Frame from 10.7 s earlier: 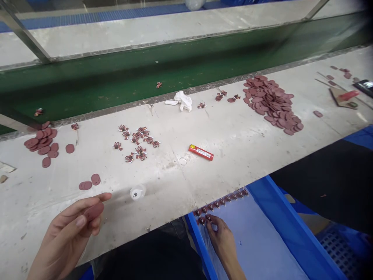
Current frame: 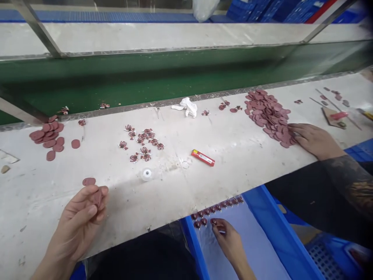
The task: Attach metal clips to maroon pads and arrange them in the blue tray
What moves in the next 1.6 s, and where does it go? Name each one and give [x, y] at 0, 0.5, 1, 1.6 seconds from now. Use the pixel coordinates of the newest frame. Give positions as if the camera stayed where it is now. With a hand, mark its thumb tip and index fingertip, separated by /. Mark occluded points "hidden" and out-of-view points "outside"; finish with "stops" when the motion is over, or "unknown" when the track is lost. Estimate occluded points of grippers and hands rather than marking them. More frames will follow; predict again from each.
maroon oval pad: [96, 198] [97, 199] [97, 199] [100, 209]
left hand: [98, 203]/[95, 189] [101, 196]/[98, 190] [104, 196]/[98, 191] [93, 212]/[101, 193]
right hand: [211, 223]/[212, 222] [207, 222]/[209, 221] [207, 221]/[208, 220] [218, 214]/[219, 218]

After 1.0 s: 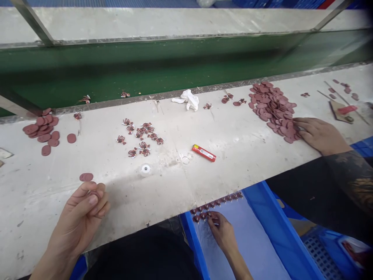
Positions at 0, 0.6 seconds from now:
maroon oval pad: [93, 195] [96, 206]
left hand: [101, 192]/[94, 187] [88, 208]/[97, 189]
right hand: [206, 215]/[207, 214] [218, 208]/[218, 212]

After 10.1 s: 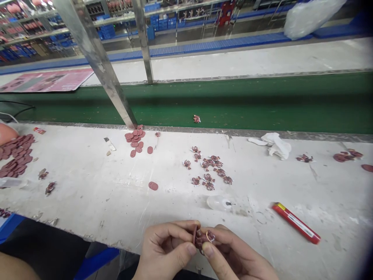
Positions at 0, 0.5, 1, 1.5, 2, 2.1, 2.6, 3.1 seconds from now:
maroon oval pad: [195, 236] outside outside outside outside outside outside outside
maroon oval pad: [153, 186] [153, 186] [156, 191] [161, 209] [170, 211] [170, 211] [169, 210] [180, 221]
left hand: [196, 247]/[193, 242] [150, 187]/[149, 179] [162, 194]/[158, 190] [167, 213]/[168, 210] [170, 215]/[170, 198] [169, 213]/[170, 197] [168, 210]/[168, 196] [179, 222]/[179, 209]

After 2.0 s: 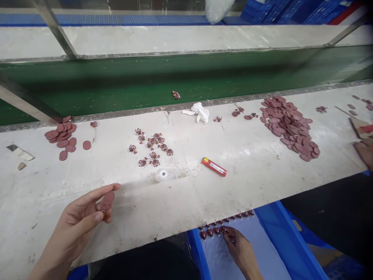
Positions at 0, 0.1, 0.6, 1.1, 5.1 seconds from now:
maroon oval pad: [106, 201] [106, 201] [107, 200] [118, 206] [108, 236]
left hand: [107, 205]/[110, 188] [105, 205]/[109, 187] [105, 201]/[108, 186] [116, 208]/[121, 194] [116, 239]/[131, 214]

